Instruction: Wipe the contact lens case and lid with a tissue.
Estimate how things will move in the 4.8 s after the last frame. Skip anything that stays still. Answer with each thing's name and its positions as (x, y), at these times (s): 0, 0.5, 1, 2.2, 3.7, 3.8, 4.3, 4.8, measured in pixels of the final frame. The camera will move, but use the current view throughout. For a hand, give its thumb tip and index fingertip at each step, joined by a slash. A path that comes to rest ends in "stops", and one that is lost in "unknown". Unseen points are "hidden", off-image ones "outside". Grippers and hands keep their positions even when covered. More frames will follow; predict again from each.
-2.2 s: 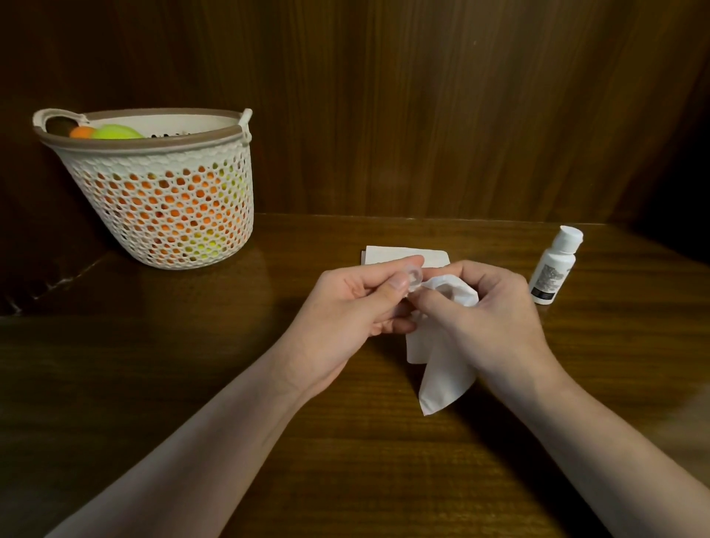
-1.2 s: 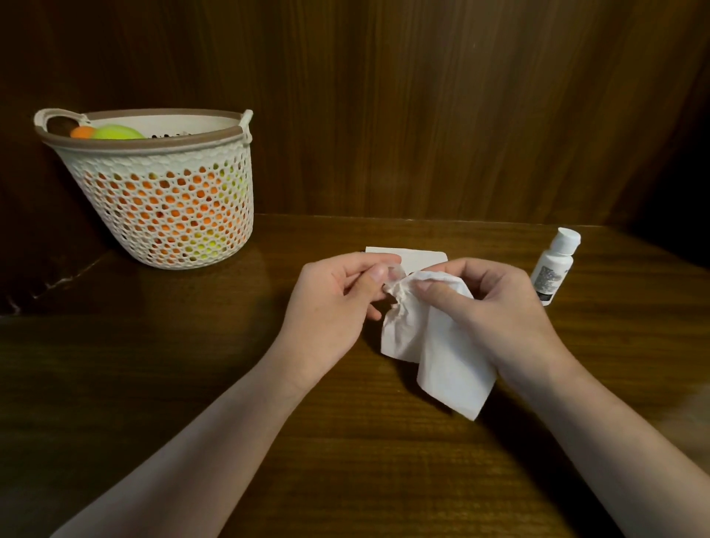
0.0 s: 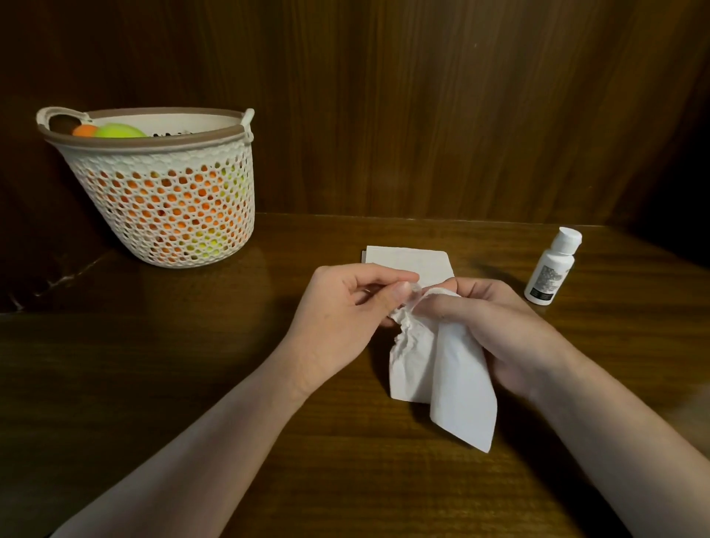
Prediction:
white tissue: (445, 366) (442, 361) (440, 363) (448, 333) (435, 354) (435, 353) (450, 352) (442, 348)
clear two-well contact lens case: (409, 294) (409, 291) (408, 293) (395, 278) stops
left hand: (399, 289)/(413, 275) (401, 286)/(412, 272) (400, 290)/(412, 276) (396, 285)/(400, 252) (384, 275)/(403, 292) (388, 280)/(407, 296) (384, 275)/(408, 285) (389, 272)/(412, 289)
right hand: (414, 312)/(415, 316) (418, 305)/(407, 305) (412, 307)/(410, 307) (436, 271)/(426, 267) (422, 284)/(403, 291) (423, 279)/(410, 303) (424, 279)/(412, 274) (429, 274)/(414, 276)

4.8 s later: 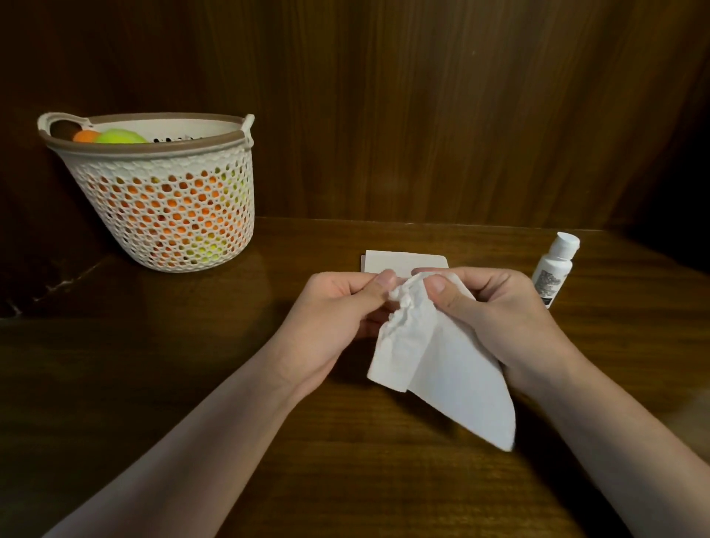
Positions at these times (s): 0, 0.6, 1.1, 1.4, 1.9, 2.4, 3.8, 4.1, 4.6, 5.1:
white tissue: (442, 353) (436, 347) (445, 334) (450, 347) (436, 362) (434, 356) (432, 355) (424, 351) (438, 357) (429, 346)
left hand: (388, 277)/(411, 294) (389, 276)/(412, 296) (398, 286)/(406, 264) (384, 288)/(389, 257) (394, 289)/(386, 253) (401, 299)/(395, 268) (408, 301)/(411, 287) (393, 295)/(394, 277) (402, 304)/(410, 288) (385, 287)/(389, 271)
right hand: (428, 279)/(413, 281) (434, 269)/(415, 277) (450, 261)/(434, 259) (427, 270)/(413, 271) (419, 287)/(417, 297) (410, 296)/(416, 287) (421, 276)/(412, 304) (413, 283)/(405, 299) (411, 289)/(413, 305) (426, 294)/(410, 289)

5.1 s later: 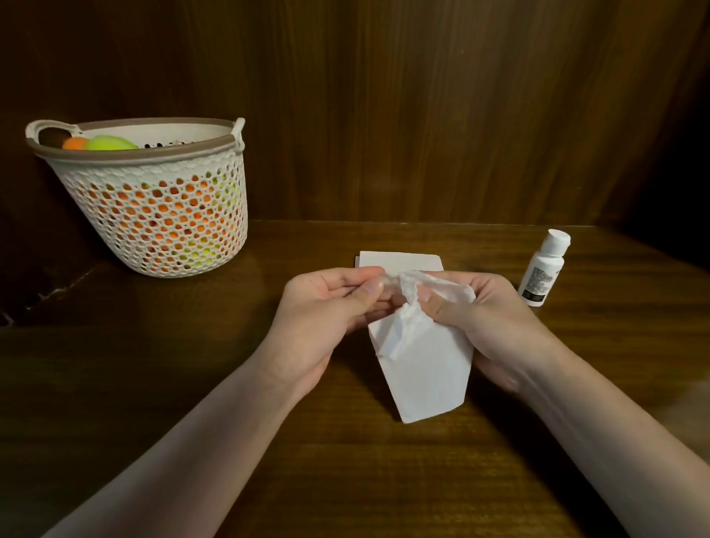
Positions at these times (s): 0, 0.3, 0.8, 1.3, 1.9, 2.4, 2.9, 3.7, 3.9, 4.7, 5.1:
white tissue: (423, 346) (419, 352) (420, 350) (423, 347) (503, 318) (493, 332) (486, 326) (425, 350) (425, 353) (417, 358) (417, 357)
clear two-well contact lens case: (389, 286) (391, 286) (395, 285) (399, 284) (413, 364) (415, 369) (415, 369) hidden hidden hidden hidden
pink lens case lid: hidden hidden hidden hidden (423, 312) (429, 311) (400, 289) hidden hidden (382, 287) (384, 289)
left hand: (378, 288)/(382, 272) (385, 295)/(391, 277) (385, 293)/(390, 276) (384, 283)/(386, 266) (404, 348)/(414, 343) (432, 303)/(422, 277) (412, 288)/(410, 277) (383, 304)/(392, 272) (373, 288)/(385, 271) (366, 278)/(388, 275) (377, 296)/(388, 283)
right hand: (418, 294)/(403, 290) (402, 295)/(403, 297) (408, 286)/(402, 288) (429, 277)/(409, 290) (494, 242)/(489, 258) (475, 261)/(481, 269) (460, 267)/(463, 277) (382, 286)/(407, 281) (381, 286)/(403, 285) (380, 288)/(400, 283) (378, 297)/(394, 286)

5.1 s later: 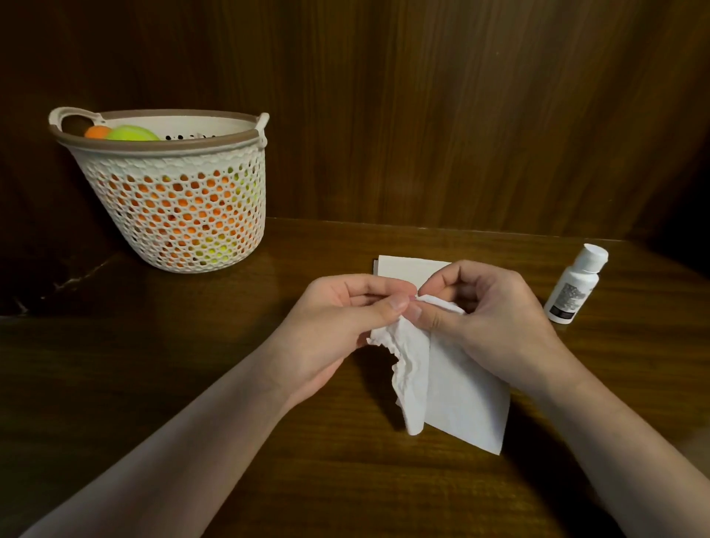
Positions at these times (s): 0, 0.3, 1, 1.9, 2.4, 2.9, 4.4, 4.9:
white tissue: (444, 375) (443, 384) (445, 383) (444, 358) (436, 357) (439, 361) (529, 344) (542, 373)
pink lens case lid: (410, 300) (411, 305) (419, 307) hidden hidden hidden (406, 335) (411, 342)
pink lens case lid: (467, 325) (467, 325) (467, 325) (467, 325) (467, 325) (467, 325) (467, 325) (452, 316)
left hand: (402, 306)/(413, 293) (408, 311)/(415, 287) (410, 311)/(417, 287) (401, 286)/(421, 286) (396, 284)/(413, 282) (406, 297)/(415, 280) (418, 347)/(421, 329) (418, 346)/(429, 322)
right hand: (404, 308)/(420, 297) (408, 323)/(412, 300) (407, 318)/(410, 303) (409, 304)/(407, 290) (408, 307)/(401, 296) (409, 299)/(412, 297) (516, 273)/(499, 294) (441, 325)/(464, 316)

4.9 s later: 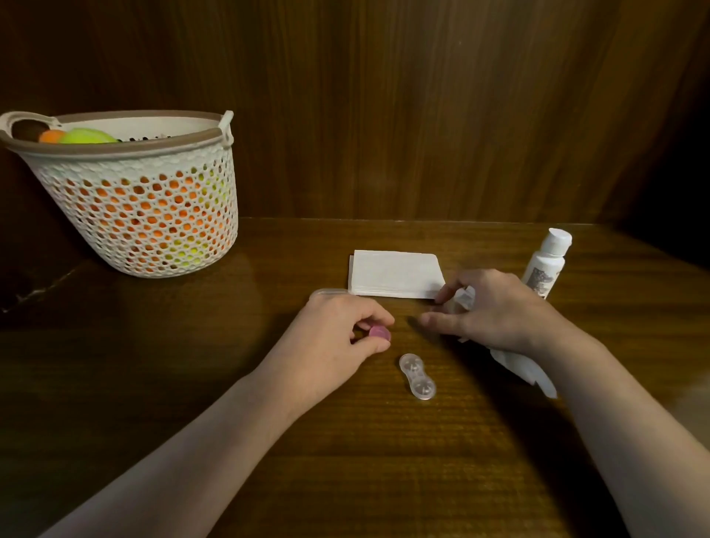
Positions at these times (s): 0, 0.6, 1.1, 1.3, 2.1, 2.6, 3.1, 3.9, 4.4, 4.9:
white tissue: (513, 357) (476, 349) (454, 345) (436, 312) (472, 298) (452, 364) (442, 340) (416, 356) (395, 361) (388, 349)
pink lens case lid: (421, 306) (397, 293) (382, 287) (370, 292) (384, 327) (389, 329) (377, 293) (382, 309) (378, 296) (374, 283)
left hand: (391, 337)/(402, 313) (372, 290)/(386, 282) (371, 282)/(386, 269) (368, 281)/(375, 263) (387, 314)/(402, 290) (389, 318)/(408, 293) (371, 288)/(384, 270) (381, 303)/(387, 279) (372, 293)/(376, 275) (371, 289)/(378, 270)
right hand: (413, 316)/(438, 305) (388, 301)/(401, 290) (377, 288)/(384, 262) (439, 283)/(402, 230) (482, 242)/(471, 211) (411, 312)/(407, 316) (408, 296)/(417, 283) (387, 304)/(396, 292) (377, 310)/(383, 292) (374, 292)/(383, 295)

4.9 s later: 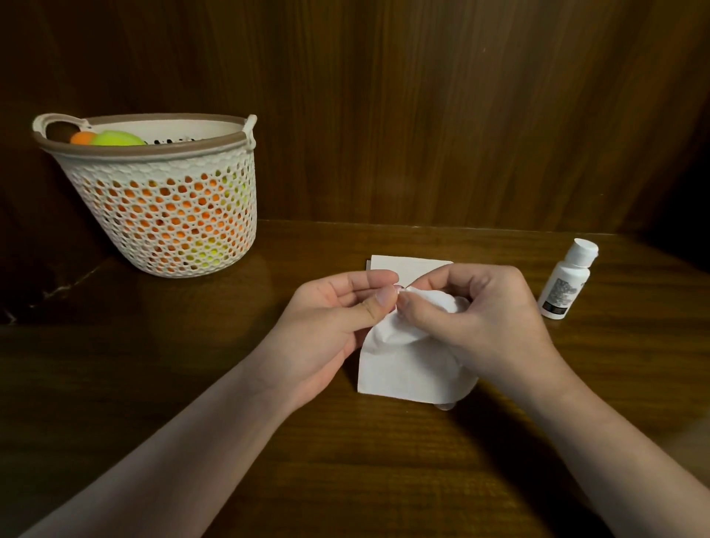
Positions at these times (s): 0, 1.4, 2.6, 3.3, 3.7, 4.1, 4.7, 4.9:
white tissue: (410, 357) (423, 370) (425, 370) (417, 363) (415, 350) (532, 396) (695, 436) (705, 422)
pink lens case lid: (398, 291) (403, 297) (403, 290) (403, 286) (389, 286) (487, 357) (664, 406) (626, 388)
left hand: (394, 296)/(401, 277) (391, 300)/(404, 278) (392, 295)/(405, 268) (392, 295)/(405, 270) (385, 286)/(393, 262) (484, 352)/(514, 330) (673, 412)/(694, 378) (624, 381)/(653, 353)
right hand: (397, 299)/(405, 302) (403, 315)/(407, 315) (400, 306)/(403, 305) (400, 299)/(402, 300) (414, 280)/(426, 272) (531, 289)/(551, 291) (683, 335)/(699, 312) (690, 333)/(700, 329)

